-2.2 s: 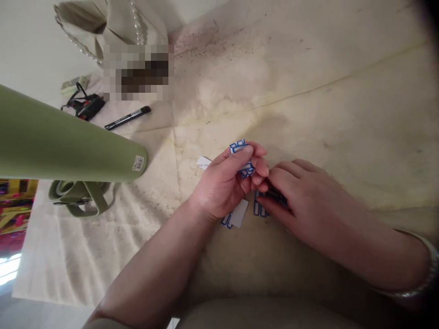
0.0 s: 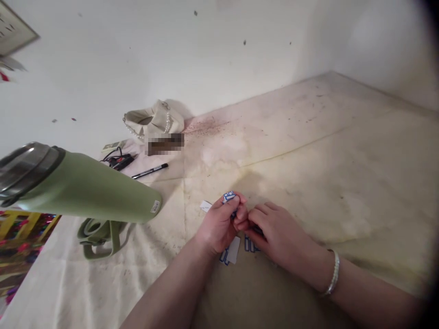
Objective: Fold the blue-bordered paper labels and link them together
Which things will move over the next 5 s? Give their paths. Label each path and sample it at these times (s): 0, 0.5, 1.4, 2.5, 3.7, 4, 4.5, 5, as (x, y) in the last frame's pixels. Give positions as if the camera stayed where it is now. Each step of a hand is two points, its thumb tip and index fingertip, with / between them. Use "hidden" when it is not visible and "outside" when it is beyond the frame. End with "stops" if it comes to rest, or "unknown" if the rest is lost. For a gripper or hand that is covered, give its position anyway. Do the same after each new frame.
bunch of blue-bordered paper labels: (231, 202) (231, 207) (223, 199) (224, 201) (198, 257) (198, 326) (201, 318) (195, 314)
blue-bordered paper label: hidden (267, 252) (267, 252) (267, 252) (267, 252) (267, 252) (275, 244) (266, 241)
left hand: (239, 196)/(244, 202) (239, 198)/(244, 204) (227, 191)/(235, 196) (227, 192)/(233, 196) (211, 244)/(212, 257) (204, 318)/(203, 326) (206, 319)/(202, 314) (202, 314)/(200, 310)
right hand: (248, 227)/(245, 227) (256, 209)/(251, 206) (248, 245)/(243, 225) (248, 237)/(249, 237) (238, 218)/(238, 204) (251, 223)/(251, 206) (280, 257)/(280, 238) (271, 251)/(270, 235)

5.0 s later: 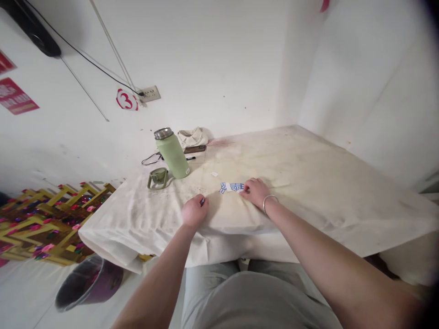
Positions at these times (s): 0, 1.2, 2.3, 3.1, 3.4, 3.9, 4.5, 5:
bunch of blue-bordered paper labels: (202, 202) (227, 176) (228, 173) (226, 174) stops
blue-bordered paper label: (242, 188) (240, 165) (237, 173) hidden hidden hidden hidden hidden
blue-bordered paper label: (235, 186) (235, 186) (235, 186) (235, 186) (239, 184) (240, 185) (242, 185) (238, 177)
left hand: (206, 199)/(204, 205) (230, 168)/(233, 172) (221, 166)/(233, 168) (228, 168)/(230, 169) (226, 166)/(226, 170) (226, 166)/(228, 170) stops
right hand: (243, 189)/(244, 185) (238, 166)/(242, 168) (236, 172)/(237, 176) (240, 171)/(241, 176) (239, 188)/(238, 184) (240, 188)/(239, 185) (244, 187)/(243, 186) (238, 178)/(243, 183)

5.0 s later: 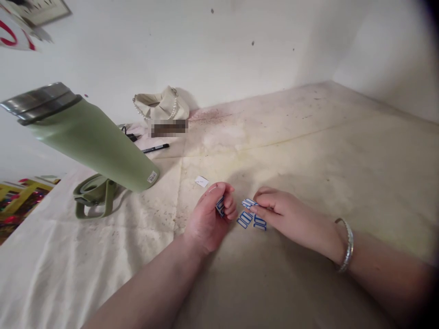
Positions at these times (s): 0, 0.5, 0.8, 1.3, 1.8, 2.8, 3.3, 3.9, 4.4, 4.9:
bunch of blue-bordered paper labels: (220, 205) (225, 198) (225, 197) (223, 201) (224, 200) (220, 215) (221, 210) (231, 204) (224, 204) (223, 209)
blue-bordered paper label: (260, 223) (260, 223) (260, 223) (260, 223) (260, 223) (261, 215) (261, 227) (244, 205) hidden hidden
blue-bordered paper label: hidden hidden hidden hidden hidden hidden hidden hidden (231, 217) (247, 227)
left hand: (224, 184)/(232, 192) (246, 197)/(244, 198) (242, 194)/(237, 203) (233, 193)/(227, 195) (237, 190)/(238, 193) (226, 186)/(227, 197) (223, 185)/(230, 195) (254, 211)/(250, 195) (227, 188)/(230, 184) (228, 185)/(234, 190)
right hand: (250, 206)/(262, 220) (248, 209)/(258, 224) (247, 204)/(253, 221) (249, 201)/(254, 218) (247, 206)/(250, 220) (257, 218)/(251, 209) (256, 215)/(262, 220) (246, 204)/(249, 202) (253, 196)/(253, 199) (253, 220)/(252, 221)

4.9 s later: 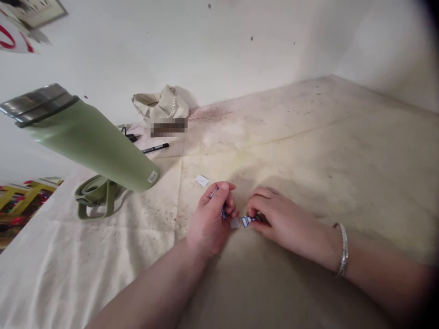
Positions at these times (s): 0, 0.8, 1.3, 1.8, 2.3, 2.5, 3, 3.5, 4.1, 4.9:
bunch of blue-bordered paper labels: (223, 208) (229, 207) (231, 206) (219, 201) (228, 207) (235, 211) (236, 213) (211, 205) (224, 207) (234, 209)
blue-bordered paper label: (248, 220) (243, 209) (234, 207) hidden hidden hidden hidden hidden hidden hidden
blue-bordered paper label: (235, 223) (235, 223) (235, 223) (245, 222) (256, 203) (253, 214) hidden hidden hidden hidden
blue-bordered paper label: hidden hidden hidden (233, 222) (233, 222) (233, 222) (233, 222) (240, 234) (241, 216) hidden
left hand: (228, 184)/(234, 189) (214, 182)/(241, 187) (232, 189)/(233, 185) (218, 181)/(227, 185) (221, 184)/(237, 189) (224, 185)/(249, 195) (224, 184)/(246, 192) (216, 181)/(220, 185) (211, 182)/(231, 187) (238, 195)/(239, 187)
right hand: (254, 219)/(253, 220) (243, 212)/(258, 225) (245, 209)/(247, 217) (250, 229)/(243, 221) (259, 201)/(245, 200) (261, 206)/(242, 203) (257, 202)/(244, 185) (245, 235)/(240, 230) (245, 217)/(251, 224) (248, 216)/(248, 209)

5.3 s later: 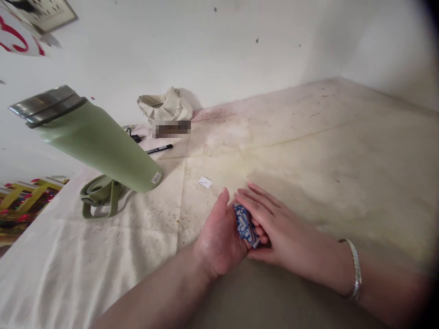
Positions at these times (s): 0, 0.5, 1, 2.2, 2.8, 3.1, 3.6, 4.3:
left hand: (228, 190)/(256, 209) (264, 216)/(267, 218) (259, 228)/(268, 217) (269, 221)/(267, 218) (267, 222)/(268, 221) (269, 222)/(269, 220) (266, 218)/(266, 207) (257, 210)/(260, 204)
right hand: (249, 245)/(236, 198) (249, 238)/(239, 210) (249, 240)/(237, 201) (250, 239)/(237, 205) (251, 237)/(236, 208) (252, 232)/(237, 204) (261, 226)/(238, 205) (259, 222)/(251, 233)

